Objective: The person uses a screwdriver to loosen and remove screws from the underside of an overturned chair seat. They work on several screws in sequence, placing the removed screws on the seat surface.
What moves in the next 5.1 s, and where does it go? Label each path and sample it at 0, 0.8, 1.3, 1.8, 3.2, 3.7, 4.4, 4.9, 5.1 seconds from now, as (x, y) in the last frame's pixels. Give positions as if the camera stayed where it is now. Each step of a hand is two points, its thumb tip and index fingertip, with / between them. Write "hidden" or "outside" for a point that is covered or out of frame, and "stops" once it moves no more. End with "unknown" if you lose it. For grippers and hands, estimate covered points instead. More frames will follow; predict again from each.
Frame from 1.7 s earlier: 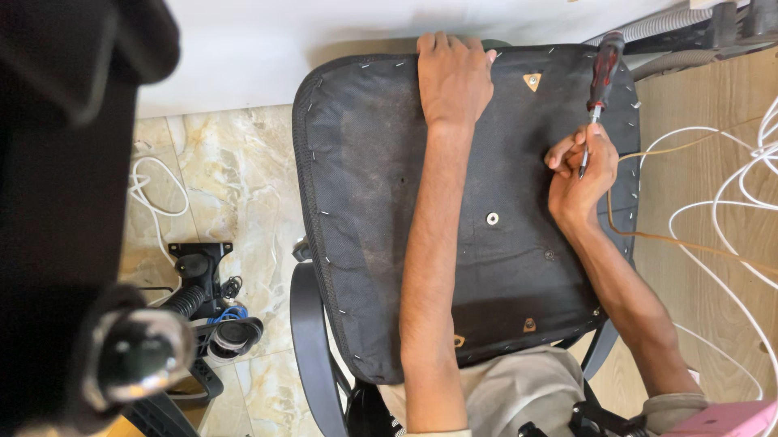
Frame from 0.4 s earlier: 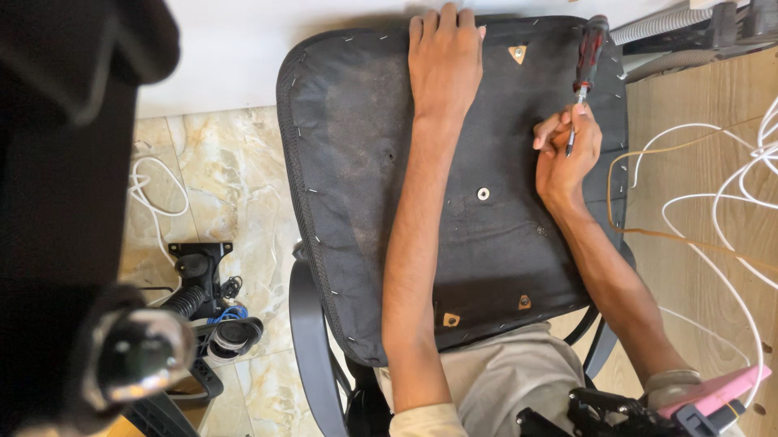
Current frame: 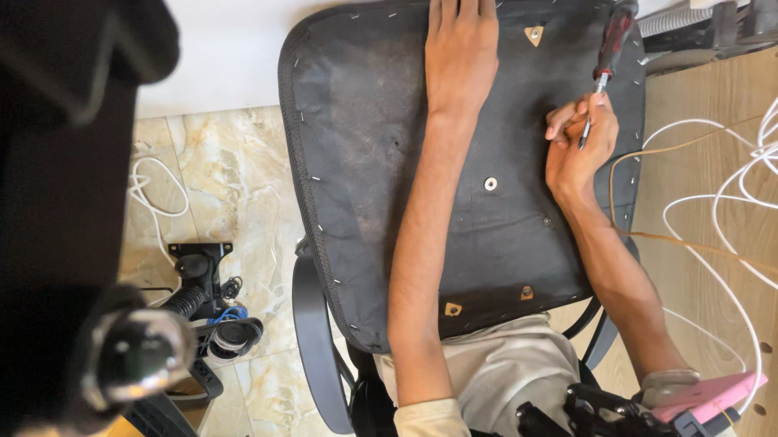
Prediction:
black fabric chair seat: (462, 168) (451, 167) (440, 172) (438, 176) (426, 196) (417, 196) (421, 190) stops
red and black screwdriver: (604, 73) (626, 57) (669, 54) (662, 57) (670, 85) (648, 89) (610, 89) stops
left hand: (476, 29)/(482, 1) (528, 80)/(530, 59) (521, 84)/(523, 62) (533, 115)/(526, 130) (524, 146)/(521, 158) (518, 142)/(514, 156) (515, 149)/(517, 148) (525, 149)/(522, 144) (520, 143)/(514, 146)
right hand: (606, 96)/(583, 108) (621, 83)/(598, 94) (655, 65)/(637, 76) (647, 75)/(632, 88) (617, 81)/(612, 90) (590, 102)/(586, 106) (569, 116)/(560, 124) (562, 118)/(555, 122) (560, 120)/(552, 122)

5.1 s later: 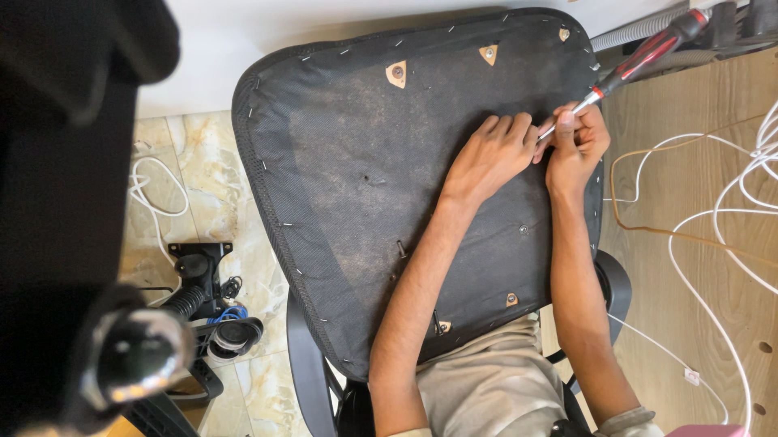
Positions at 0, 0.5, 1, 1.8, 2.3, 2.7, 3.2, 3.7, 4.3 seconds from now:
black fabric chair seat: (421, 186) (421, 186) (421, 186) (416, 184) (408, 189) stops
red and black screwdriver: (616, 79) (621, 79) (656, 116) (612, 121) (563, 133) (574, 114) (571, 114) (542, 131) (560, 121)
left hand: (524, 136)/(518, 139) (509, 138)/(517, 130) (502, 134)/(520, 104) (504, 131)/(516, 110) (492, 132)/(489, 117) (498, 138)/(489, 121) (488, 137)/(488, 120) (490, 136)/(484, 125) (518, 142)/(536, 101)
right hand: (567, 111)/(559, 114) (582, 106)/(570, 107) (580, 117)/(584, 112) (541, 122)/(548, 120) (509, 127)/(508, 127) (508, 122)/(510, 121) (512, 124)/(505, 127) (497, 129)/(495, 128) (506, 136)/(510, 139)

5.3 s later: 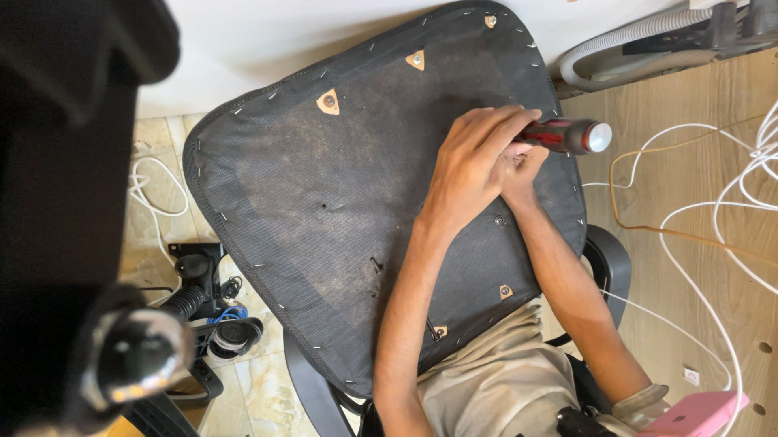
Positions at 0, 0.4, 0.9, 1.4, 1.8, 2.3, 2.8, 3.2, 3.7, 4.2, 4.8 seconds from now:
red and black screwdriver: (543, 132) (532, 131) (538, 126) (537, 139) (536, 136) (555, 131) (539, 139) (541, 142) (524, 133) (534, 121) (534, 131)
left hand: (521, 145)/(531, 109) (524, 143)/(511, 117) (501, 139)/(521, 105) (523, 154)/(538, 107) (522, 150)/(520, 121) (509, 147)/(531, 107) (525, 149)/(514, 117) (515, 155)/(538, 112) (516, 146)/(504, 117) (498, 138)/(518, 101) (521, 147)/(524, 106)
right hand: (494, 142)/(503, 141) (488, 133)/(497, 133) (492, 137)/(498, 149) (501, 140)/(501, 138) (496, 137)/(502, 137) (506, 135)/(512, 157) (492, 134)/(502, 128) (499, 139)/(501, 136) (486, 134)/(495, 129) (492, 130)/(495, 142) (491, 135)/(499, 134)

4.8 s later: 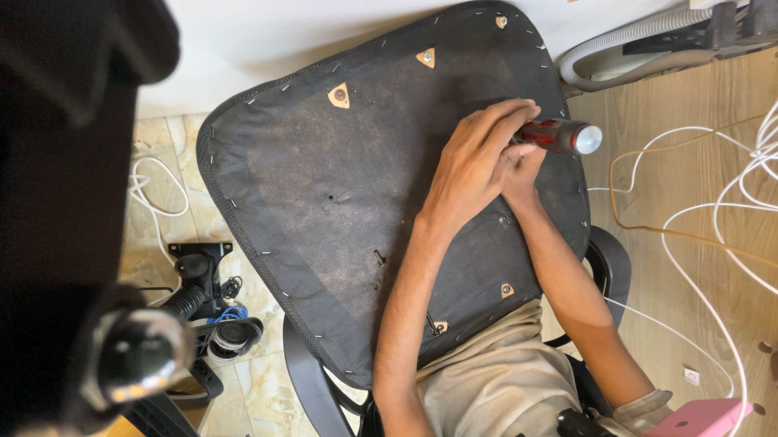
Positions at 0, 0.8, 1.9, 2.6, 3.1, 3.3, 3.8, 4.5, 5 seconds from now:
left hand: (526, 149)/(529, 108) (525, 152)/(515, 109) (510, 141)/(526, 104) (514, 156)/(539, 109) (526, 152)/(525, 121) (524, 146)/(529, 110) (511, 146)/(539, 108) (518, 155)/(540, 111) (530, 152)/(524, 118)

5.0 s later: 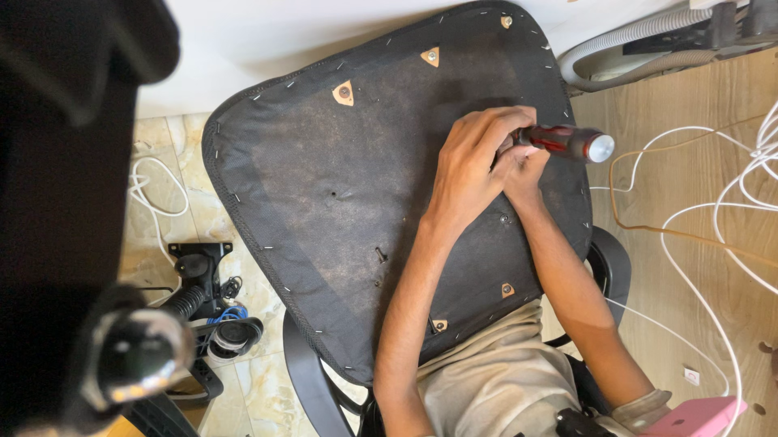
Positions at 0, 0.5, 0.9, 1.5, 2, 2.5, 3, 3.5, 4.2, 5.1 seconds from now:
red and black screwdriver: (546, 138) (556, 136) (549, 140) (550, 137) (531, 141) (537, 140) (544, 132) (521, 142) (563, 146) (597, 138)
left hand: (531, 152)/(525, 118) (528, 147)/(543, 113) (537, 150)/(527, 120) (519, 147)/(537, 114) (519, 152)/(508, 121) (516, 153)/(538, 112) (524, 148)/(534, 102) (513, 152)/(510, 120) (533, 158)/(536, 122) (470, 132)/(469, 117)
right hand: (497, 137)/(504, 139) (497, 136)/(502, 132) (508, 135)/(511, 136) (501, 139)/(508, 153) (490, 136)/(497, 126) (493, 144)/(496, 127) (492, 140)/(499, 141) (489, 146)/(495, 134) (502, 137)/(504, 126) (550, 117)/(537, 119)

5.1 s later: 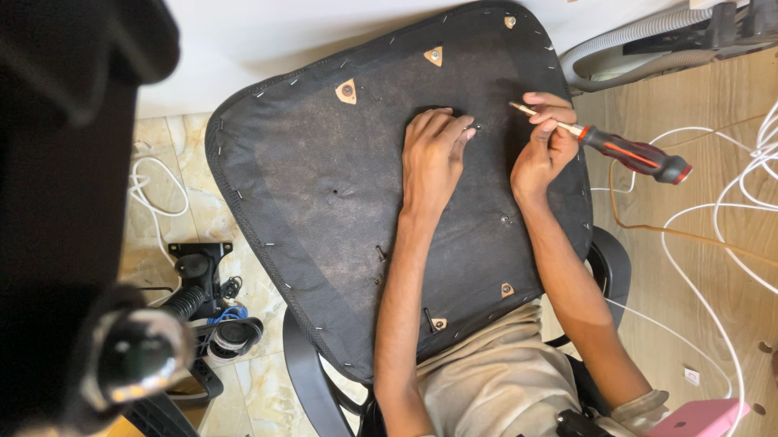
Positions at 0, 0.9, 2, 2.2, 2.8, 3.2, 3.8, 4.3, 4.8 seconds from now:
black fabric chair seat: (402, 188) (402, 188) (402, 188) (402, 188) (410, 187) (421, 209) (430, 236) stops
red and black screwdriver: (596, 138) (569, 114) (486, 99) (499, 115) (584, 90) (557, 84) (570, 84) (563, 98) (569, 102)
silver bolt: (474, 126) hidden (472, 145) stops
left hand: (469, 132)/(468, 117) (511, 142)/(499, 103) (463, 86)/(467, 61) (479, 102)/(485, 71) (445, 55)/(390, 11) (433, 74)/(421, 51) (434, 107)/(428, 99) (446, 112)/(450, 78) (439, 119)/(454, 83)
right hand: (548, 117)/(535, 119) (502, 125)/(502, 129) (510, 100)/(506, 90) (501, 114)/(521, 79) (583, 87)/(587, 74) (549, 84)/(555, 71) (569, 79)/(565, 68) (540, 98)/(559, 79) (544, 103)/(567, 85)

